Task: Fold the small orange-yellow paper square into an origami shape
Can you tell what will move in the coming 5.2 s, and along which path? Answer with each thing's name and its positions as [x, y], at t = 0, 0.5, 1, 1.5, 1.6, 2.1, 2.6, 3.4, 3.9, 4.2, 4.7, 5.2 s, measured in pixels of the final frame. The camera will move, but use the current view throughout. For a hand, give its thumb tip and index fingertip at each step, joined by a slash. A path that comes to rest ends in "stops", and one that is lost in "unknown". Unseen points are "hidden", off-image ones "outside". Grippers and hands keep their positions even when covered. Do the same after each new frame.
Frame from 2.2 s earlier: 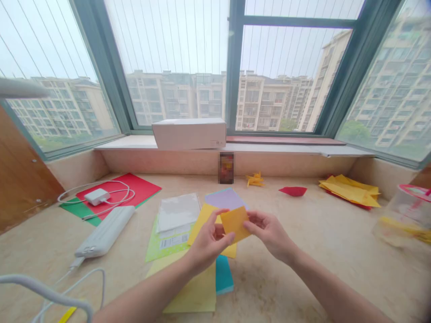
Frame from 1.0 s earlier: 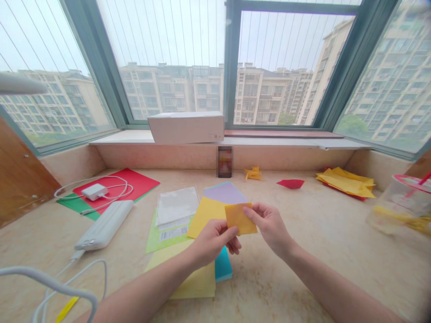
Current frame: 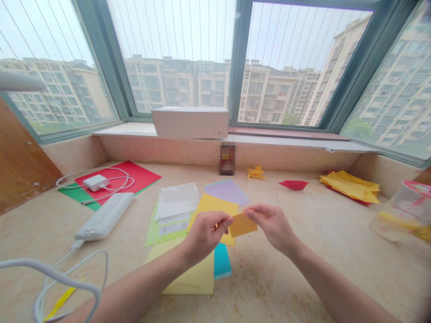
folded orange-yellow paper square: [242, 224] [245, 235] [234, 217] [231, 212] [233, 218] [238, 230] [235, 227] [231, 230] [232, 231] [230, 215] [232, 215] [239, 206]
left hand: [231, 219]/[231, 231] [237, 227]/[228, 252] [244, 232]/[240, 243] [240, 222]/[243, 226] [238, 221]/[239, 217] [241, 225]/[237, 236] [236, 221]/[237, 218] [228, 213]/[227, 225] [229, 215]/[224, 226] [224, 209]/[221, 222] [228, 209]/[225, 222] [238, 220]/[236, 225]
right hand: [246, 213]/[242, 214] [247, 212]/[241, 222] [245, 213]/[240, 215] [246, 211]/[241, 215] [246, 213]/[242, 216] [243, 216]/[240, 219] [244, 219]/[242, 224] [242, 222]/[241, 233] [245, 218]/[241, 237] [235, 228]/[232, 245] [234, 230]/[235, 250] [247, 207]/[244, 209]

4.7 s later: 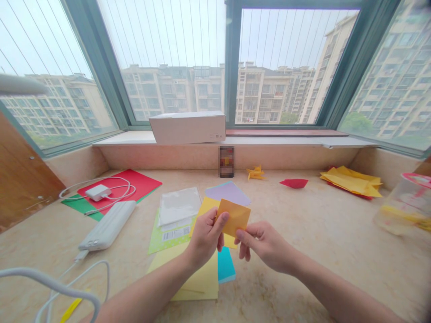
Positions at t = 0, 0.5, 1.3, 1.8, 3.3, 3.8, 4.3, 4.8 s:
folded orange-yellow paper square: [233, 217] [239, 208] [238, 211] [237, 215] [240, 226] [241, 227] [244, 218] [244, 215]
left hand: [228, 212]/[226, 225] [239, 222]/[238, 227] [227, 209]/[228, 218] [230, 213]/[223, 198] [242, 231]/[242, 228] [244, 235]/[243, 231] [244, 229]/[247, 226] [241, 227]/[243, 224]
right hand: [236, 232]/[238, 252] [248, 208]/[245, 210] [245, 212]/[240, 221] [245, 212]/[239, 225] [251, 247]/[243, 238] [252, 239]/[249, 241] [249, 219]/[249, 221] [250, 213]/[253, 197]

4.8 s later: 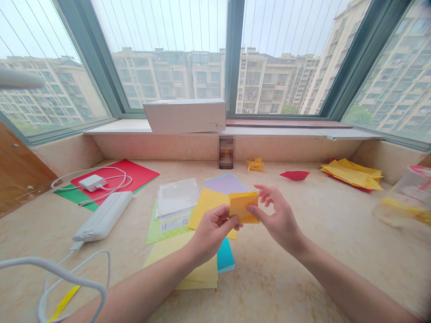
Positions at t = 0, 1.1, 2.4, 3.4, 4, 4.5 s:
left hand: [241, 219]/[243, 216] [242, 218]/[240, 218] [241, 217]/[241, 215] [240, 217]/[237, 206] [236, 208]/[236, 205] [232, 206]/[236, 205]
right hand: [251, 205]/[254, 188] [252, 211]/[251, 213] [251, 210]/[248, 206] [251, 207]/[247, 198] [248, 210]/[244, 200] [248, 209]/[245, 201]

